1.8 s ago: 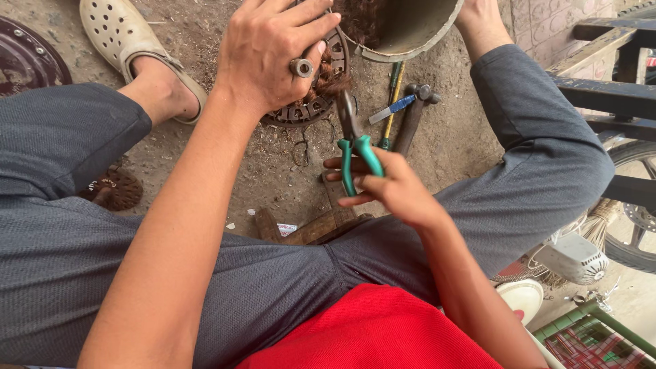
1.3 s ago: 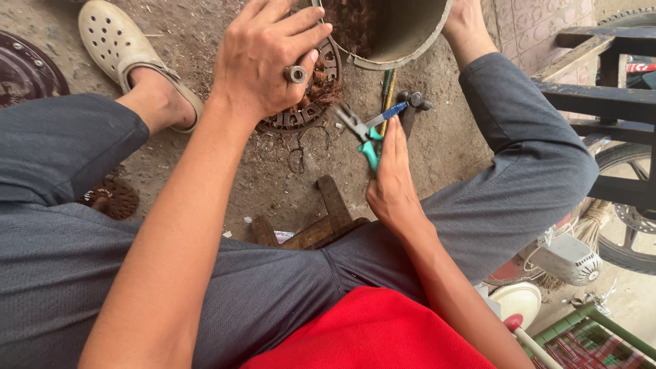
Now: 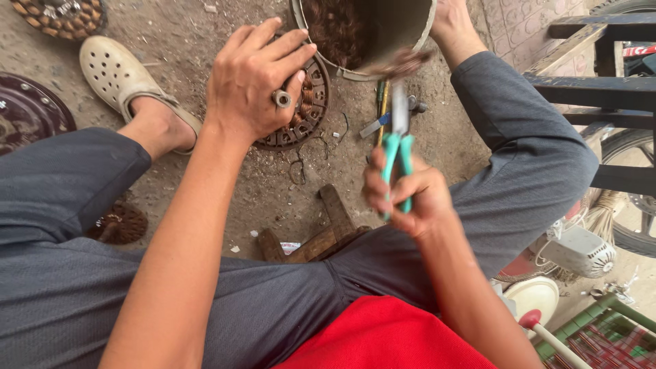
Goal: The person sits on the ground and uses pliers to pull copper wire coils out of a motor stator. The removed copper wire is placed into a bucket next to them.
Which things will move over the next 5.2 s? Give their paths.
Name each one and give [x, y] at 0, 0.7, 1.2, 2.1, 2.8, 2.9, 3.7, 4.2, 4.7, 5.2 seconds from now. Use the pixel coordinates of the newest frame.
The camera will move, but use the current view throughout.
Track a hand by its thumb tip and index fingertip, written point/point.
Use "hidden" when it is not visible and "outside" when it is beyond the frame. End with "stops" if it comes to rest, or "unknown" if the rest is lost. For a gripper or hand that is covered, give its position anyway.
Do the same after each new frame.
teal-handled needle-nose pliers: [399, 133] [389, 104] [335, 174] [351, 171] [328, 141] [339, 154] [338, 152] [377, 137] [363, 153] [328, 168]
right hand: [397, 196]/[381, 163] [381, 150]/[372, 120] [341, 191]/[332, 186] [348, 180]/[362, 191] [343, 168]/[353, 154] [347, 175]/[354, 154] [350, 171]/[357, 156] [360, 153]/[357, 143] [354, 164]/[350, 162] [333, 179]/[332, 183]

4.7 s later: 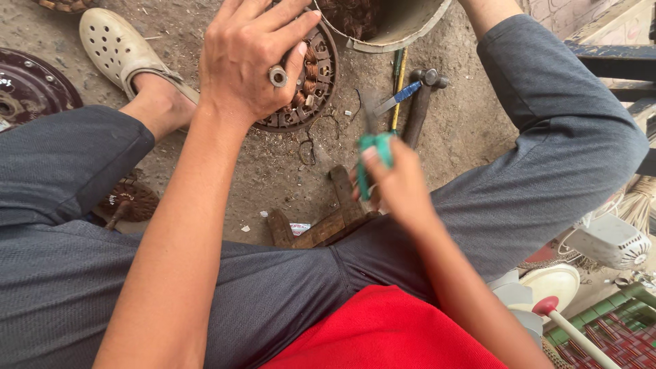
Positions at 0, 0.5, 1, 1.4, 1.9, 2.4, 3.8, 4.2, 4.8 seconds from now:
teal-handled needle-nose pliers: [374, 138] [335, 155] [386, 133] [359, 129] [371, 159] [358, 125] [382, 143] [359, 164] [376, 237]
brown motor stator with shaft and copper coils: [284, 76] [283, 78] [284, 78] [282, 81] [283, 80] [282, 81] [278, 82] [277, 77] [289, 145]
left hand: [288, 44]/[305, 20] [288, 46]/[305, 22] [289, 46]/[307, 23] [289, 45]/[306, 23] [286, 47]/[306, 23] [289, 46]/[305, 26] [291, 47]/[304, 26] [296, 50]/[304, 21] [250, 23]/[334, 27]
right hand: [364, 152]/[360, 148] [340, 168]/[340, 171] [387, 145]/[385, 142] [358, 146]/[357, 120] [375, 176]/[381, 163] [374, 137]/[368, 114] [378, 153]/[377, 144] [357, 181]/[353, 180] [362, 256]/[351, 206]

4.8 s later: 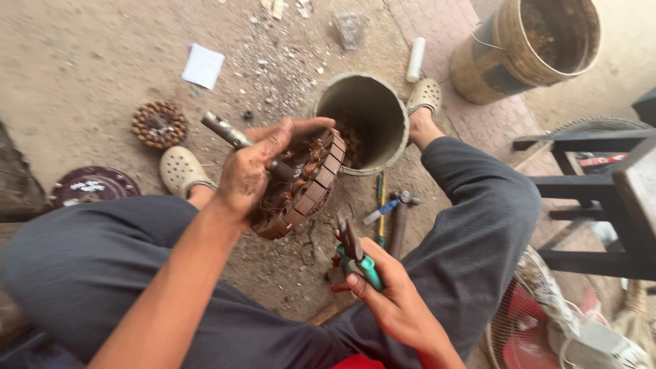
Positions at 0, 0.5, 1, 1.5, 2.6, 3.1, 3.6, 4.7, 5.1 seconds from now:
teal-handled needle-nose pliers: [356, 260] [363, 274] [365, 267] [366, 249] [344, 274] [366, 235] [356, 232] [331, 194] [344, 209]
brown motor stator with shaft and copper coils: [297, 182] [320, 199] [321, 199] [294, 180] [296, 151] [294, 168] [294, 168] [282, 165] [278, 170]
left hand: [283, 119]/[323, 123] [307, 123]/[369, 135] [305, 121]/[365, 130] [293, 121]/[331, 124] [324, 151]/[326, 103] [318, 175]/[316, 124] [264, 141]/[251, 114] [277, 134]/[270, 124] [276, 134]/[270, 125]
right hand: [345, 275]/[337, 238] [348, 284]/[350, 235] [351, 273]/[351, 227] [360, 261]/[353, 214] [355, 283]/[356, 273] [366, 247]/[369, 243] [360, 247]/[357, 224] [338, 208]/[338, 202] [349, 218]/[355, 215]

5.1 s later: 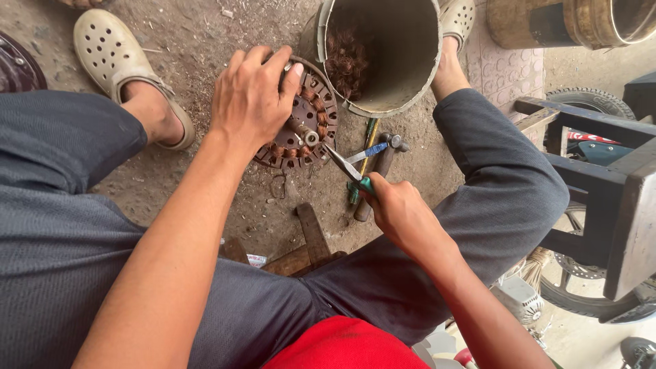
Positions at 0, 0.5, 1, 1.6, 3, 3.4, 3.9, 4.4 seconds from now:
teal-handled needle-nose pliers: [361, 180] [355, 168] [350, 175] [372, 165] [357, 140] [361, 146] [366, 179] [371, 159]
left hand: [295, 64]/[283, 46] [297, 63]/[284, 46] [293, 64]/[283, 49] [311, 76]/[302, 68] [313, 72]/[266, 60] [310, 72]/[266, 61] [309, 71]/[264, 60] [309, 69]/[263, 56]
right hand: [364, 193]/[372, 190] [379, 188]/[371, 151] [361, 194]/[358, 167] [387, 185]/[379, 137] [385, 137]/[375, 117] [380, 148]/[374, 139] [361, 195]/[363, 174] [400, 168]/[386, 121]

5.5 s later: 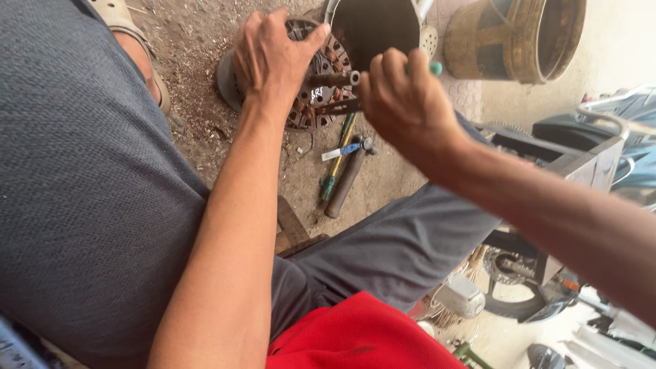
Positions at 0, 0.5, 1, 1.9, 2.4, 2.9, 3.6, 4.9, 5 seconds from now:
teal-handled needle-nose pliers: [361, 105] [368, 100] [356, 129] [348, 158] [341, 162] [343, 159] [332, 158] [393, 202] [407, 205]
brown motor stator with shaft and copper coils: [313, 77] [304, 75] [305, 78] [305, 74] [302, 71] [303, 68] [301, 70] [375, 80] [382, 79]
left hand: [326, 29]/[285, 17] [323, 30]/[279, 9] [323, 35]/[279, 12] [323, 31]/[283, 12] [318, 25]/[291, 12] [319, 25]/[282, 17] [320, 30]/[281, 10] outside/[352, 21] outside/[358, 18]
right hand: [390, 94]/[393, 88] [388, 87]/[388, 85] [355, 137]/[362, 126] [342, 167]/[340, 157] [343, 164]/[335, 111] [344, 162]/[331, 109] [326, 167]/[332, 118] [382, 227]/[390, 175] [392, 227]/[407, 170]

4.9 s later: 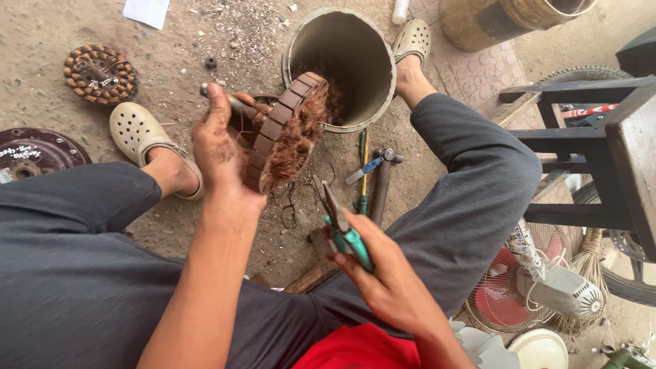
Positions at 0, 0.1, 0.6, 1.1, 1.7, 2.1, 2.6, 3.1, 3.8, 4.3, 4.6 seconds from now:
teal-handled needle-nose pliers: [342, 230] [345, 231] [339, 211] [331, 207] [337, 207] [329, 225] [288, 261] [370, 232] [348, 210] [352, 229] [318, 263]
brown motor stator with shaft and copper coils: [287, 133] [288, 132] [277, 127] [263, 119] [250, 123] [246, 131] [257, 123] [253, 110] [262, 122] [269, 132] [274, 133]
left hand: [207, 86]/[242, 102] [205, 86]/[242, 101] [173, 81]/[222, 94] [132, 84]/[187, 91] [110, 91]/[173, 97] [165, 112]/[209, 102] [137, 106]/[185, 103] [150, 100]/[202, 101] [114, 96]/[182, 98] [110, 117]/[185, 116] [133, 135]/[189, 123]
right hand: [337, 256]/[332, 206] [338, 255]/[335, 200] [337, 233]/[345, 170] [329, 231]/[342, 170] [331, 227]/[338, 188] [328, 238]/[325, 269] [305, 288]/[259, 303] [362, 261]/[358, 207] [349, 231]/[347, 187] [310, 243]/[312, 235] [315, 261]/[301, 297]

